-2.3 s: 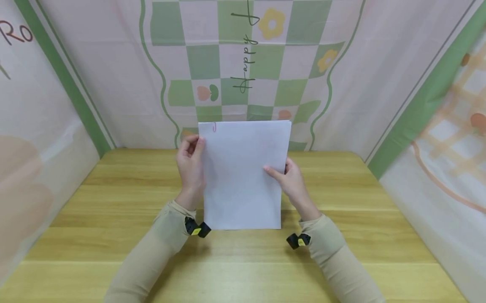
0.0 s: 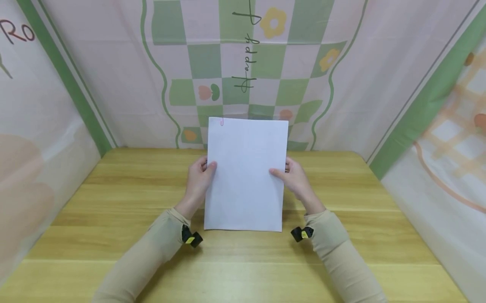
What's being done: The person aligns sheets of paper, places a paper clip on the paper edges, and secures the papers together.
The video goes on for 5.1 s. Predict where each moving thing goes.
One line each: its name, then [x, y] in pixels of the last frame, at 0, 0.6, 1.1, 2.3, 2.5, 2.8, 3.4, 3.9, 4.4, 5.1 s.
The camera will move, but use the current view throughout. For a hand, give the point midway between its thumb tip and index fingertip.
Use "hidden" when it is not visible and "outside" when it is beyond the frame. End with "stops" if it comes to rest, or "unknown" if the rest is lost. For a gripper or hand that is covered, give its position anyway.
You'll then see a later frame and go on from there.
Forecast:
white paper stack with red paper clip: [246, 174] [245, 179] [247, 182] [248, 188] stops
left hand: [225, 160] [225, 162] [226, 164] [229, 173] stops
right hand: [283, 165] [282, 166] [282, 168] [283, 172] stops

